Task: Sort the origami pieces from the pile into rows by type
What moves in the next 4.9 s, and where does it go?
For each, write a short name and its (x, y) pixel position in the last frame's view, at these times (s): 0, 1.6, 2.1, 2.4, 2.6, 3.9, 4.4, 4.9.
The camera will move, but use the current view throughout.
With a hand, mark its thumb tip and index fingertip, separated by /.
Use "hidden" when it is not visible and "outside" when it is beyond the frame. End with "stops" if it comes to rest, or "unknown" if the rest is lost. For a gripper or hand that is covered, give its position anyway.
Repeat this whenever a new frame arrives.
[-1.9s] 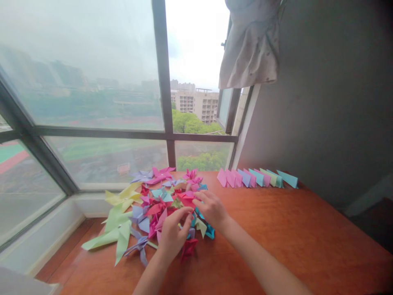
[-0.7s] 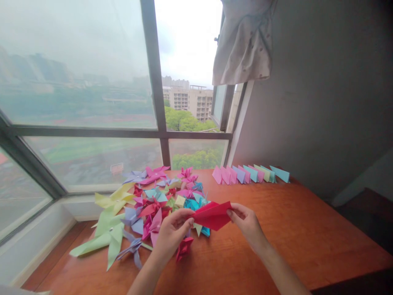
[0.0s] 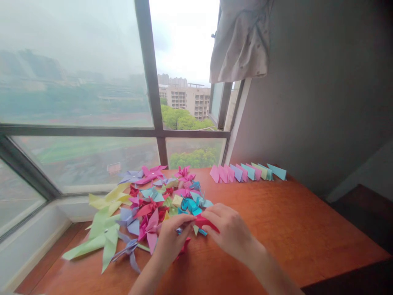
red paper airplane: (203, 221) (277, 165) (273, 170) (274, 170) stops
right hand: (206, 225)/(203, 220) (282, 173)/(282, 175) (279, 178)/(279, 178) (281, 178)/(281, 178) (278, 181)/(277, 181) (203, 229)/(201, 222) (207, 222)/(203, 218) (210, 216)/(207, 214)

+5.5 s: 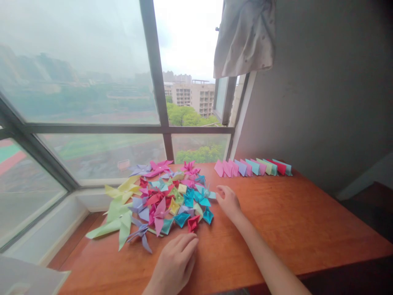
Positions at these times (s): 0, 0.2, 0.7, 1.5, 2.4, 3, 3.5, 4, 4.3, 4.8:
light blue paper crane: (206, 193) (206, 193) (220, 202) (224, 233) (221, 232) (220, 222) (233, 199) (227, 180) (226, 180) (229, 180)
left hand: (190, 251)/(201, 245) (186, 245)/(196, 235) (190, 239)/(196, 234) (222, 238)/(220, 246) (216, 236)/(213, 247) (218, 230)/(216, 239) (218, 236)/(217, 250) (219, 246)/(219, 256) stops
right hand: (217, 194)/(214, 190) (211, 190)/(208, 183) (226, 199)/(223, 199) (233, 233)/(230, 225) (238, 223)/(236, 222) (231, 233)/(229, 236) (237, 206)/(237, 210) (234, 183)/(234, 187) (232, 183)/(234, 186) (234, 189)/(235, 192)

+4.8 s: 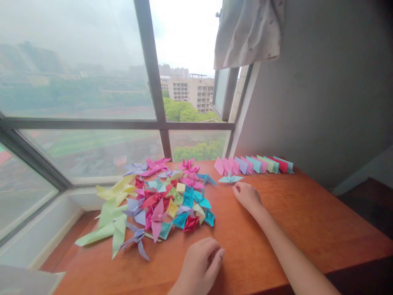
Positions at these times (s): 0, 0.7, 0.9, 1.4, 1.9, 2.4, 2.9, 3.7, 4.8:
lavender paper crane: (138, 237) (138, 237) (138, 236) (139, 236) (197, 226) (221, 228) (219, 228) (223, 228) (231, 221)
left hand: (220, 252)/(220, 263) (195, 240)/(198, 237) (157, 239)/(156, 231) (133, 239)/(129, 239) (194, 238)/(199, 234) (210, 238)/(209, 234) (222, 242)/(224, 251) (221, 236)/(217, 247) (227, 224)/(224, 236)
right hand: (235, 188)/(236, 191) (233, 213)/(233, 218) (233, 213)/(233, 218) (233, 213)/(232, 218) (211, 240)/(205, 233) (228, 231)/(226, 234) (223, 237)/(221, 227) (245, 221)/(239, 213) (237, 235)/(235, 237)

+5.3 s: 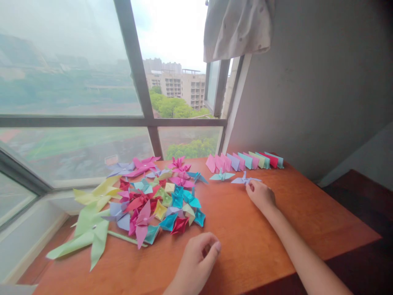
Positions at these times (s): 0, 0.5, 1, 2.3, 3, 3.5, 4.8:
lavender paper crane: (245, 179) (238, 175) (238, 174) (239, 173) (238, 174) stops
left hand: (220, 243)/(219, 258) (219, 247)/(219, 258) (220, 248)/(220, 258) (217, 251)/(221, 258) (217, 252)/(221, 257) (217, 251)/(221, 256) (182, 241)/(185, 241)
right hand: (248, 185)/(249, 189) (242, 179)/(243, 183) (241, 179)/(242, 183) (231, 181)/(230, 173) (242, 176)/(245, 174) (241, 178)/(242, 180) (234, 204)/(235, 208)

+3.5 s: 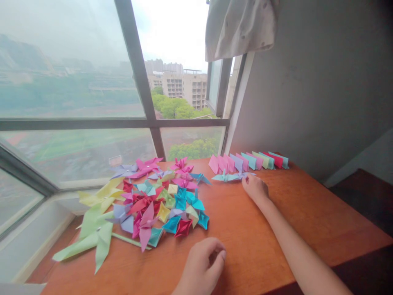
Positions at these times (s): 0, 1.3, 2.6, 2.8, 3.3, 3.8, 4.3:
pink paper crane: (146, 225) (146, 225) (162, 222) (198, 233) (217, 248) (217, 252) (215, 239)
left hand: (222, 254)/(226, 260) (186, 244)/(189, 244) (158, 242)/(157, 244) (190, 249)/(190, 255) (217, 259)/(216, 269) (212, 259)/(211, 268) (215, 246)/(213, 259)
right hand: (245, 179)/(246, 181) (239, 206)/(239, 209) (237, 209)/(235, 212) (232, 221)/(223, 225) (224, 241)/(221, 250) (230, 234)/(231, 243) (223, 251)/(221, 253)

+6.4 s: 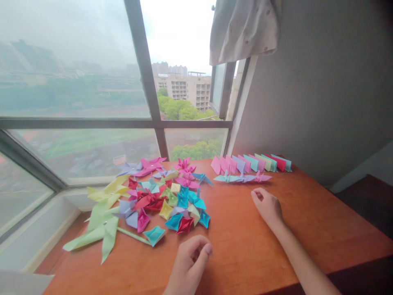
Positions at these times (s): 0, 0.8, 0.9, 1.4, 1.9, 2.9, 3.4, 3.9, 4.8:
red paper crane: (146, 202) (147, 201) (147, 201) (179, 204) (217, 231) (211, 228) (230, 223) (279, 185) (273, 176)
left hand: (211, 245)/(211, 260) (152, 197)/(152, 197) (150, 198)/(151, 199) (169, 213)/(171, 212) (210, 241)/(212, 227) (206, 235)/(205, 243) (220, 246)/(216, 261) (220, 252)/(217, 265) (217, 254)/(217, 266)
right hand: (253, 193)/(253, 196) (240, 210)/(240, 213) (240, 210)/(240, 213) (237, 210)/(235, 212) (224, 227)/(222, 230) (233, 233)/(231, 231) (239, 227)/(237, 229) (284, 189)/(284, 189) (278, 180)/(278, 180)

